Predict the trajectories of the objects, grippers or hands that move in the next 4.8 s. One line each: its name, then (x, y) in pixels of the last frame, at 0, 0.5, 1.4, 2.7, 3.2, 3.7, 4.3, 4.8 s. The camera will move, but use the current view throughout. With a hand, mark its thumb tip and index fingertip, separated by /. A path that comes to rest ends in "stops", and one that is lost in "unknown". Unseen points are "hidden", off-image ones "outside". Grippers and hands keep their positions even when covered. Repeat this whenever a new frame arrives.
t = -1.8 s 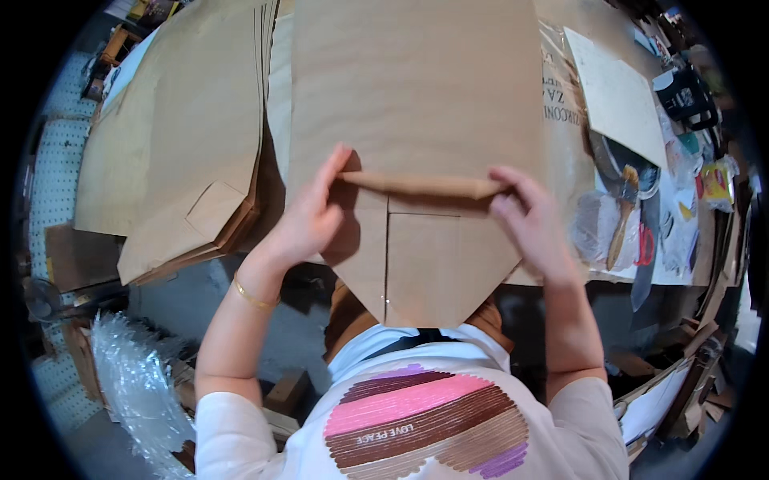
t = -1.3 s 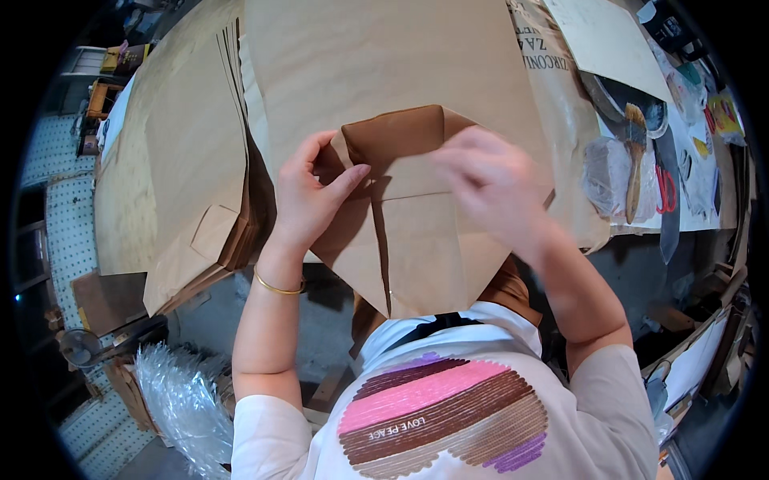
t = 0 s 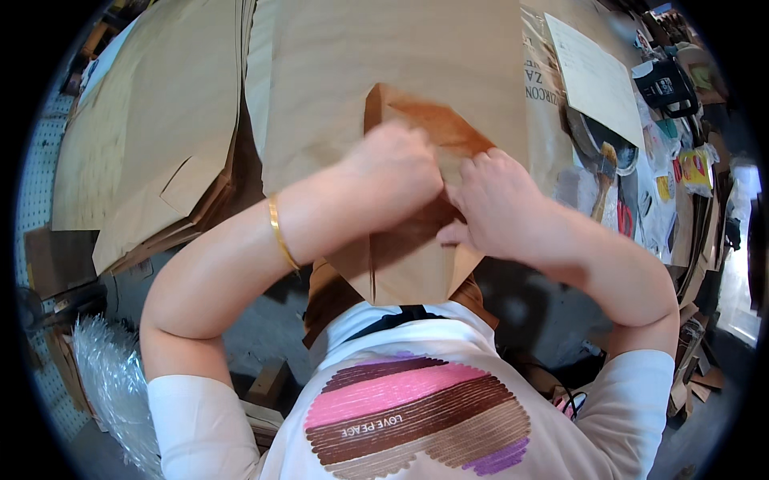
brown kraft paper bag: (402, 78) (397, 88) (420, 53) (396, 61) (387, 71) (394, 80) stops
wooden-handled glue brush: (604, 180) (604, 180) (609, 190) (556, 164) (489, 153) (495, 172) (512, 163) (449, 178)
left hand: (400, 176)/(398, 178) (325, 189)/(335, 154) (353, 228)/(361, 161) (361, 233)/(353, 107) (367, 227)/(363, 120) (348, 237)/(328, 198) (349, 175)/(343, 174) (355, 155)/(346, 153)
right hand: (453, 237)/(468, 190) (511, 205)/(499, 174) (601, 221)/(596, 196) (585, 160)/(570, 152) (476, 146)/(475, 155) (502, 191)/(494, 175) (507, 167)/(508, 165) (445, 176)/(446, 186)

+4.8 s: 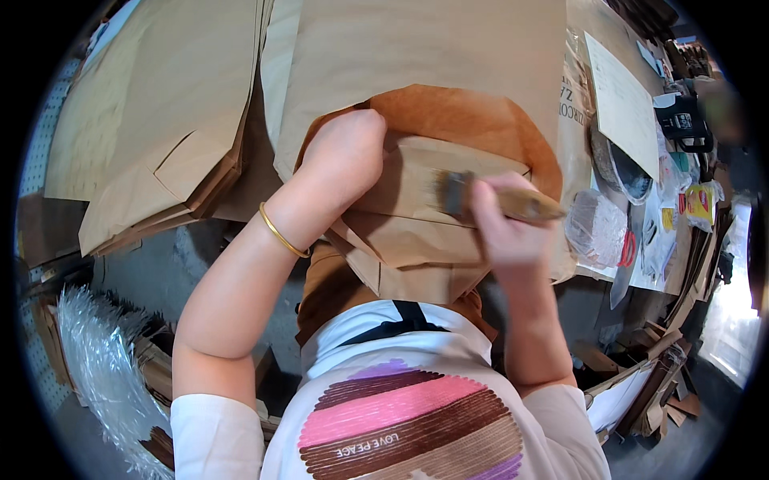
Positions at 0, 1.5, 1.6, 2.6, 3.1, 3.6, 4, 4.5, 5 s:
brown kraft paper bag: (430, 74) (436, 93) (431, 97) (424, 108) (431, 120) (431, 78) (432, 71) (440, 61) (440, 63)
wooden-handled glue brush: (495, 199) (489, 274) (503, 281) (412, 296) (482, 305) (564, 167) (531, 97) (518, 114) (618, 210)
left hand: (376, 150)/(366, 146) (375, 186)/(387, 132) (374, 185)/(386, 131) (380, 165)/(394, 140) (376, 159)/(392, 137) (371, 167)/(388, 143) (374, 172)/(381, 144) (373, 170)/(368, 152) (348, 158)/(355, 135)
right hand: (477, 188)/(476, 198) (493, 276)/(489, 254) (496, 278)/(494, 257) (415, 298)/(404, 288) (472, 316)/(474, 300) (547, 167)/(539, 165) (508, 91)/(507, 90) (497, 117)/(497, 99) (592, 228)/(596, 207)

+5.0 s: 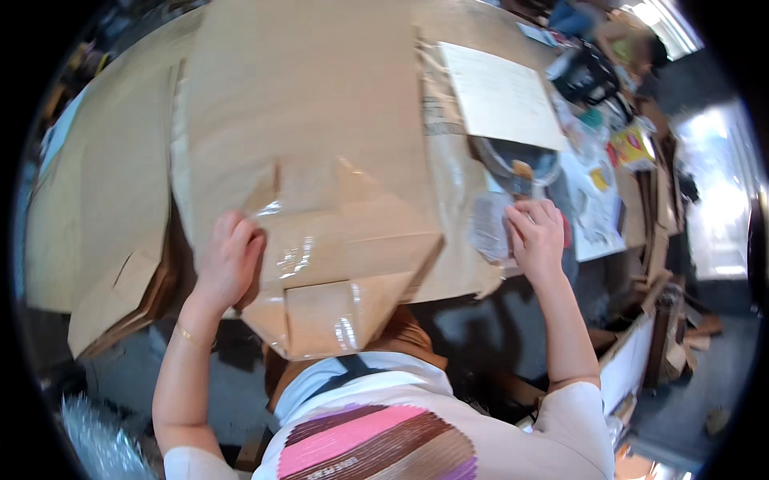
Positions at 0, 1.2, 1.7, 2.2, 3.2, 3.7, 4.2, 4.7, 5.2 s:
brown kraft paper bag: (306, 138) (308, 156) (309, 159) (313, 162) (306, 109) (95, 200) (125, 191) stops
brown kraft paper bag: hidden hidden (321, 331) (321, 331) (321, 331) (321, 331) (269, 153) (281, 156) (298, 159)
left hand: (255, 245)/(255, 225) (253, 291)/(274, 264) (263, 323)/(268, 301) (283, 246)/(263, 252) (319, 249)/(314, 236) (90, 306)/(88, 274) (186, 289)/(189, 251) (228, 239)/(231, 233) (298, 289)/(263, 228)
right hand: (505, 230)/(499, 208) (413, 279)/(384, 256) (399, 294)/(399, 282) (372, 242)/(394, 246) (398, 235)/(397, 199) (370, 235)/(363, 222) (405, 224)/(410, 196) (402, 214)/(399, 208) (333, 287)/(340, 226)

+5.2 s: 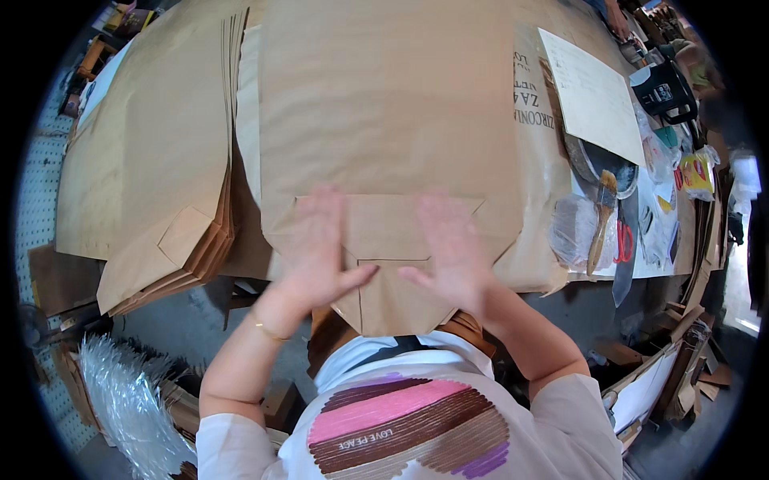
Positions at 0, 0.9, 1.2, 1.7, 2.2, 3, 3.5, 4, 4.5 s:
brown kraft paper bag: (390, 126) (402, 117) (388, 120) (372, 129) (384, 131) (399, 113) (411, 87) (400, 92) (398, 105)
wooden-handled glue brush: (603, 216) (603, 216) (603, 216) (603, 216) (603, 216) (603, 216) (634, 202) (630, 193) (660, 179)
left hand: (365, 260)/(335, 192) (338, 192)/(344, 165) (344, 142)/(358, 134) (363, 131)/(367, 122) (319, 252)/(333, 217) (347, 236)/(337, 218) (339, 284)/(347, 215) (318, 301)/(325, 236) (353, 291)/(349, 182)
right hand: (403, 263)/(421, 201) (360, 196)/(368, 193) (333, 227)/(348, 232) (422, 267)/(430, 245) (478, 247)/(464, 217) (482, 232)/(481, 224) (620, 201)/(623, 194) (625, 192)/(623, 182) (679, 188)/(671, 183)

